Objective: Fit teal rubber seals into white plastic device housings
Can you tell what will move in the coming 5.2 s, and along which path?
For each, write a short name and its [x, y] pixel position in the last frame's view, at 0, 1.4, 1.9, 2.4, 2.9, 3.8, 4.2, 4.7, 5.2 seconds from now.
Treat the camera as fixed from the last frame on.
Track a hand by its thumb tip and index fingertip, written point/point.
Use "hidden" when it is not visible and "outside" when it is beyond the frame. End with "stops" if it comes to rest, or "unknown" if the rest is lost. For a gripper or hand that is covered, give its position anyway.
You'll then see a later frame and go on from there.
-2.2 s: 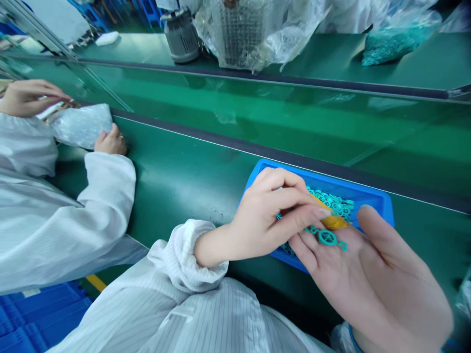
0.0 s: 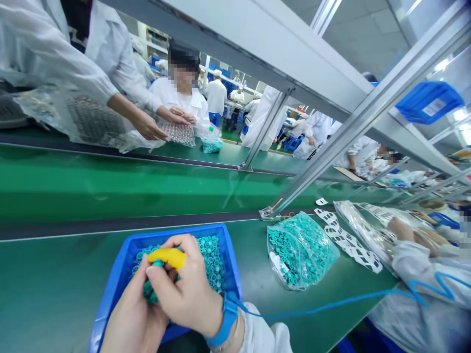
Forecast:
handful of teal rubber seals: [153, 284] [161, 299] [171, 304] [158, 307] [152, 303] [143, 286] [139, 294] [141, 294] [129, 299]
left hand: [160, 261]/[165, 254] [166, 248]/[176, 261] [177, 252]/[191, 270] [171, 259]/[179, 276] [168, 257]/[168, 277] [162, 257]/[166, 276] [160, 263]/[160, 284] [149, 251]/[157, 259] [153, 274]/[157, 277]
right hand: [152, 270]/[151, 268] [173, 275]/[172, 281] [178, 289]/[185, 290] [190, 256]/[191, 255] [190, 256]/[191, 250] [182, 255]/[186, 260] [176, 262]/[180, 269] [155, 285]/[152, 277] [184, 275]/[185, 267]

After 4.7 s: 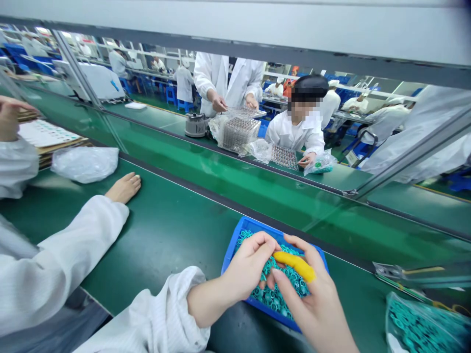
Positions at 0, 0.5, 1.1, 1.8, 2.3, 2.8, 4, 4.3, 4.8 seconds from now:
handful of teal rubber seals: [268, 267] [268, 265] [267, 275] [264, 264] [270, 278] [270, 272] [289, 280] [296, 282] [289, 280]
left hand: [280, 240]/[278, 250] [290, 259]/[283, 263] [287, 274]/[293, 277] [280, 254]/[276, 252] [280, 247]/[284, 247] [276, 241]/[282, 242] [293, 277]/[287, 284] [299, 275]/[297, 285] [292, 263]/[289, 277]
right hand: [279, 268]/[276, 260] [303, 277]/[309, 271] [300, 289]/[303, 280] [302, 273]/[298, 264] [272, 287]/[275, 261] [284, 286]/[295, 259] [307, 298]/[295, 289] [304, 290]/[306, 286] [300, 285]/[303, 279]

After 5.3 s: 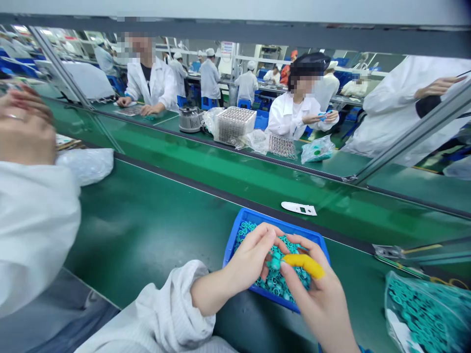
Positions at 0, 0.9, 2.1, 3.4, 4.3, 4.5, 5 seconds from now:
white plastic device housing: [299, 208] [299, 208] [299, 208] [208, 232] [257, 294] [259, 293] [255, 297]
handful of teal rubber seals: [275, 260] [295, 255] [292, 266] hidden hidden hidden hidden
teal rubber seal: hidden hidden hidden hidden [300, 284] [294, 277] [266, 264]
left hand: [277, 229]/[283, 238] [291, 261]/[290, 252] [291, 266]/[300, 256] [215, 231]/[217, 215] [266, 300]/[270, 262] [264, 299]/[269, 258] [264, 297]/[270, 264]
right hand: [284, 263]/[279, 260] [299, 257]/[297, 252] [293, 271]/[297, 276] [259, 237]/[261, 239] [300, 288]/[299, 273] [293, 282]/[290, 277] [273, 267]/[264, 259]

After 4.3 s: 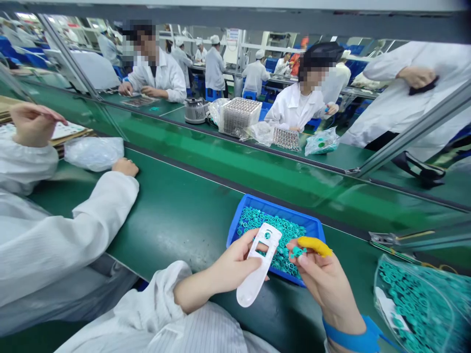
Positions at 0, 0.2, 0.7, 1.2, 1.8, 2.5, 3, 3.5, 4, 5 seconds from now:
white plastic device housing: [259, 264] [260, 263] [257, 267] [253, 262] [257, 258] [260, 254] [263, 252] [188, 208] [159, 199] hidden
teal rubber seal: [297, 252] [292, 248] [268, 239] [261, 238] [264, 243] [265, 246] [266, 250] [196, 192] [167, 188] hidden
left hand: [266, 266]/[271, 237] [265, 265]/[270, 234] [265, 265]/[271, 239] [268, 244]/[265, 237] [260, 245]/[265, 240] [259, 248]/[267, 244] [260, 255]/[269, 248] [194, 193]/[193, 192] [167, 184]/[160, 191] [324, 298]/[322, 279]
right hand: [297, 255]/[296, 244] [291, 252]/[288, 248] [274, 241]/[266, 234] [267, 243]/[264, 235] [269, 246]/[265, 239] [269, 250]/[265, 242] [268, 251]/[264, 247] [312, 265]/[309, 251] [393, 294]/[398, 302] [367, 278]/[376, 286]

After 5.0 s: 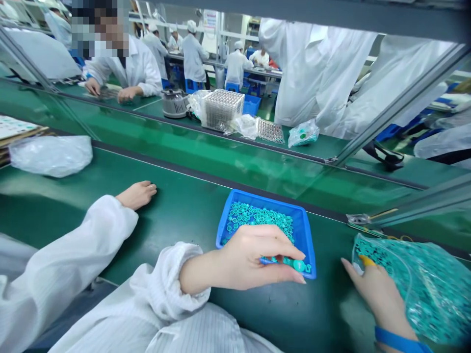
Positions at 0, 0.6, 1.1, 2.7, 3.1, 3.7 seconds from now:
small bunch of teal rubber seals: [293, 263] [268, 244] hidden hidden hidden hidden
few teal rubber seals: hidden hidden hidden hidden [292, 245] [277, 307]
left hand: [308, 285]/[306, 267] [281, 244]/[289, 247] [265, 238]/[270, 222] [284, 233]/[288, 235] [289, 242]/[286, 250] [278, 332]/[287, 322]
right hand: [345, 255]/[352, 261] [322, 248]/[321, 251] [318, 239]/[316, 231] unknown

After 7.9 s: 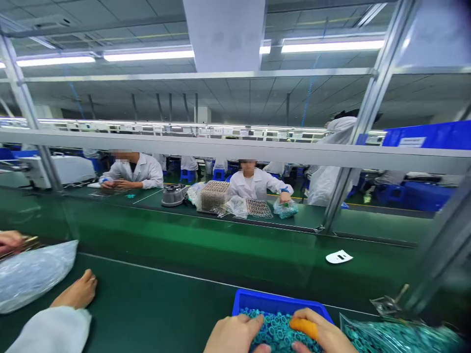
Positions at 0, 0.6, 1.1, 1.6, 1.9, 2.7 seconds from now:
white plastic device housing: [339, 257] [327, 259] [274, 246] [213, 274] [215, 277] [235, 295]
left hand: [272, 347]/[267, 324] [247, 307]/[245, 282] [235, 285]/[232, 265] [228, 272]/[222, 259] [227, 270]/[222, 260] [250, 293]/[248, 267]

